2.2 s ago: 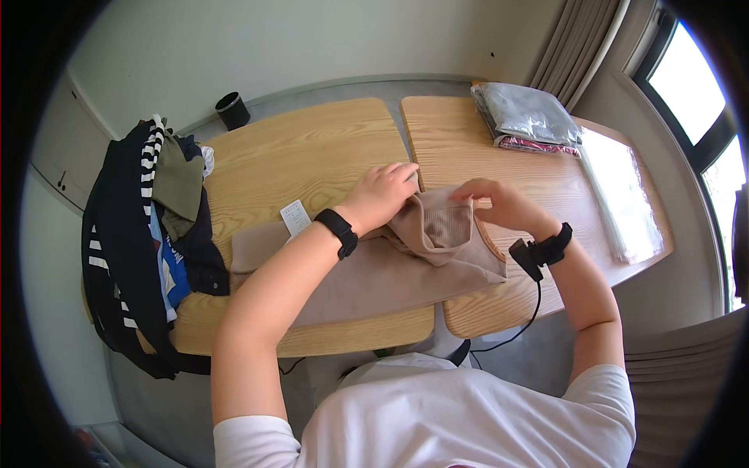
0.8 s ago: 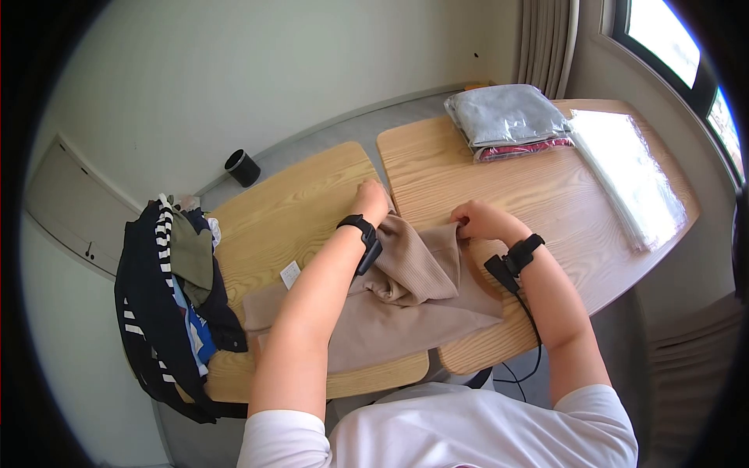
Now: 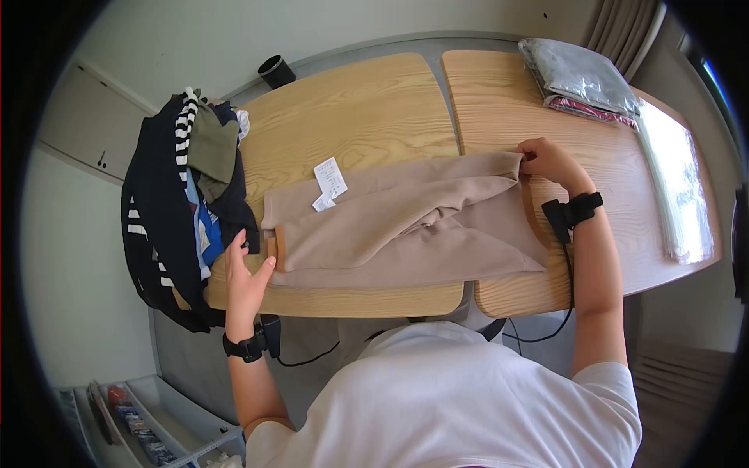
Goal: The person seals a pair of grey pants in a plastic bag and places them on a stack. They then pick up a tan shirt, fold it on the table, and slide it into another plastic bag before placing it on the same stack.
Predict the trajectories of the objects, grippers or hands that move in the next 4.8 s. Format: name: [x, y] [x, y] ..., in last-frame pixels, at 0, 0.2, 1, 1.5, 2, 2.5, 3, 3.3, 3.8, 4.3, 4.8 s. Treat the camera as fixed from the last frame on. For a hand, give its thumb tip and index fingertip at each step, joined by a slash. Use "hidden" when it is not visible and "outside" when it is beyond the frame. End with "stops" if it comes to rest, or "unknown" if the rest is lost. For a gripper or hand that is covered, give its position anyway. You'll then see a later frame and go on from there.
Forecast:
tan shirt with orange trim: [404, 225] [393, 227] [413, 229] [412, 233] [404, 229] [387, 227] [379, 230] [400, 224] [388, 231] stops
left hand: [269, 258]/[244, 231] [284, 244]/[272, 215] [293, 325]/[307, 320] [330, 404]/[345, 405] [270, 228]/[268, 210] [268, 204]/[264, 190] [286, 223]/[291, 194] [316, 173]/[314, 157] [283, 192]/[281, 176] [265, 230]/[265, 227] [275, 227]/[278, 222]

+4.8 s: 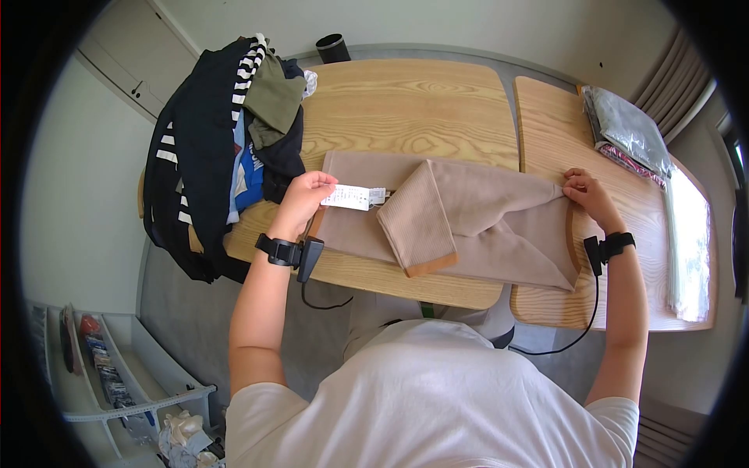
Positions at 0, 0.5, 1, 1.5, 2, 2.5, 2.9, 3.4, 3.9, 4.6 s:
tan shirt with orange trim: [442, 220] [444, 220] [445, 221] [444, 221] [443, 220] [446, 218] [445, 219] [445, 218] [456, 222] [458, 219]
left hand: [333, 187]/[336, 183] [323, 223]/[321, 219] [336, 232]/[339, 212] [404, 237]/[406, 227] [311, 184]/[299, 169] [333, 176]/[321, 173] [335, 166]/[329, 153] [337, 155]/[330, 153] [382, 187]/[384, 165] [459, 267]/[473, 234]
right hand: [565, 190]/[566, 190] [566, 191]/[566, 192] [566, 191]/[567, 191] [565, 190]/[566, 191] [565, 190]/[566, 190] [567, 189]/[567, 189] [565, 193]/[566, 193] [566, 192]/[568, 193] [562, 190]/[569, 196] [503, 234]/[508, 204]

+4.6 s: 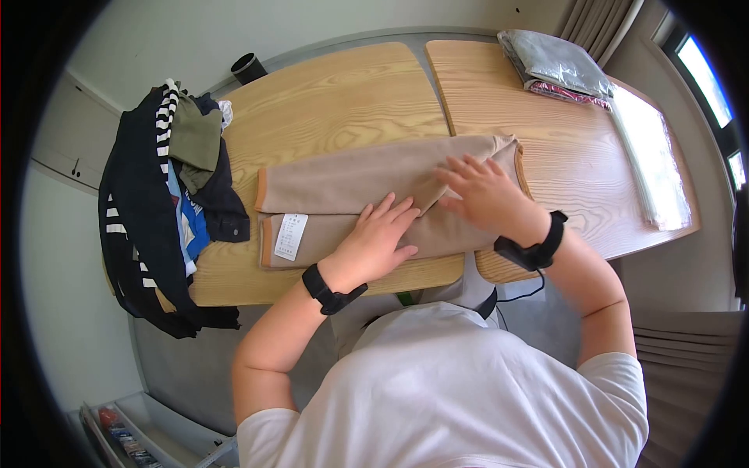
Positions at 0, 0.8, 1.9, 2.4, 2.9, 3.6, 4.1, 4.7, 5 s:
tan shirt with orange trim: [396, 201] [381, 205] [392, 209] [388, 211] [399, 206] [417, 194] [454, 189] [468, 187] [462, 188]
left hand: [411, 249]/[415, 212] [268, 195]/[264, 216] [262, 224]/[267, 229] [263, 220]/[267, 222] [307, 170]/[309, 175] [341, 148]/[343, 154] [489, 124]/[471, 126] [420, 200]/[419, 166] [411, 232]/[417, 181]
right hand: [446, 202]/[443, 171] [364, 256]/[362, 216] [345, 249]/[344, 203] [346, 264]/[347, 216] [373, 233]/[369, 214] [405, 220]/[393, 205] [529, 194]/[510, 189] [517, 198]/[518, 181] [529, 204]/[535, 186]

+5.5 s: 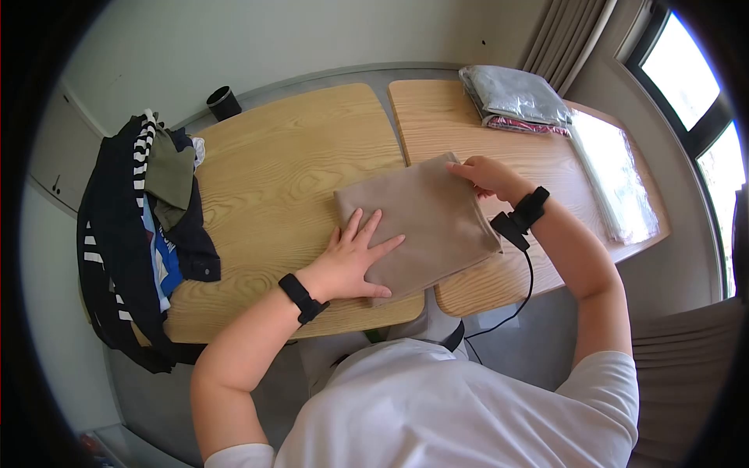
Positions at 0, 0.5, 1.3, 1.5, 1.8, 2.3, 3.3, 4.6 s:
tan shirt with orange trim: [415, 225] [416, 227] [423, 219] [422, 220] [423, 219] [420, 221] [419, 226] [337, 235]
left hand: [383, 294]/[397, 239] [380, 295]/[398, 239] [382, 301]/[406, 248] [384, 301]/[405, 246] [395, 292]/[405, 233] [386, 291]/[389, 276] [387, 296]/[403, 236] [310, 321]/[330, 302]
right hand: [450, 167]/[459, 178] [445, 153]/[448, 160] [480, 192]/[475, 189] [488, 231]/[497, 212] [500, 227]/[507, 215] [497, 239]/[504, 234] [457, 258]/[460, 224] [446, 231]/[437, 216]

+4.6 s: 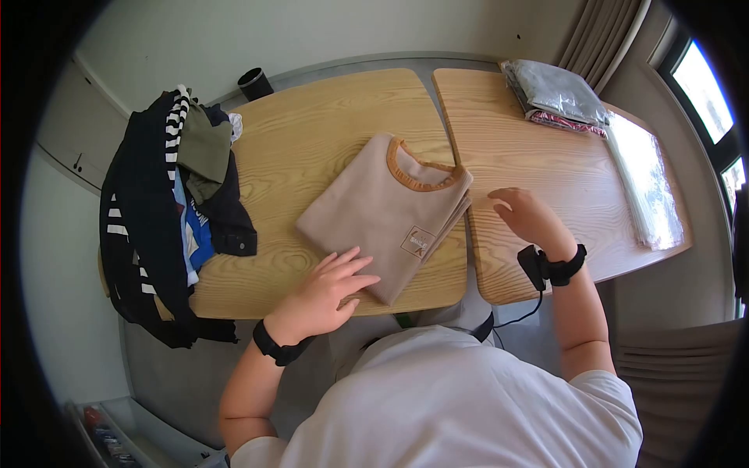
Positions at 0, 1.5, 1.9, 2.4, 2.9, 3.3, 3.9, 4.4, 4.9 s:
left hand: [353, 300]/[377, 282] [317, 267]/[321, 269] [334, 274]/[329, 275] [338, 280]/[331, 288] [333, 282]/[331, 298] [335, 277]/[322, 286] [304, 174]/[304, 180] [306, 180]/[305, 189] [301, 186]/[295, 185]
right hand: [492, 218]/[483, 203] [437, 230]/[444, 226] [445, 229]/[448, 237] [443, 237]/[451, 245] [448, 243]/[455, 250] [447, 240]/[456, 227] [392, 136]/[399, 139] [401, 136]/[403, 144] [410, 146]/[417, 138]

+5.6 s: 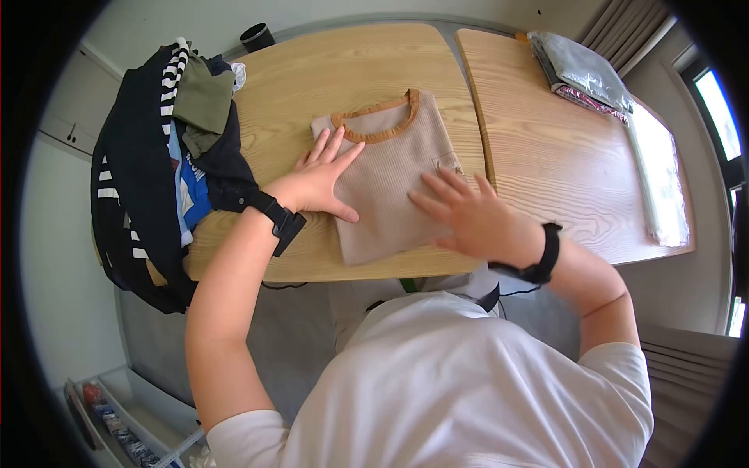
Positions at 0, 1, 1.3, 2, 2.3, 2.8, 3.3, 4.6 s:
tan shirt with orange trim: [389, 178] [389, 178] [389, 178] [389, 178] [389, 178] [389, 178] [414, 142] [553, 219]
clear plastic bag: hidden [667, 175] [665, 177] [692, 151] [620, 109] [431, 153] [284, 195] [446, 168]
left hand: [351, 223]/[360, 144] [384, 225]/[381, 174] [384, 221]/[383, 170] [388, 217]/[383, 168] [465, 209]/[459, 155] [347, 196]/[348, 162] [241, 265]/[231, 238] [371, 200]/[372, 129]
right hand: [438, 244]/[415, 194] [665, 208]/[661, 207] [665, 203]/[664, 208] [682, 154]/[678, 151] [588, 152]/[580, 153] [407, 259]/[394, 251] [454, 128]/[456, 130] [596, 251]/[587, 250]

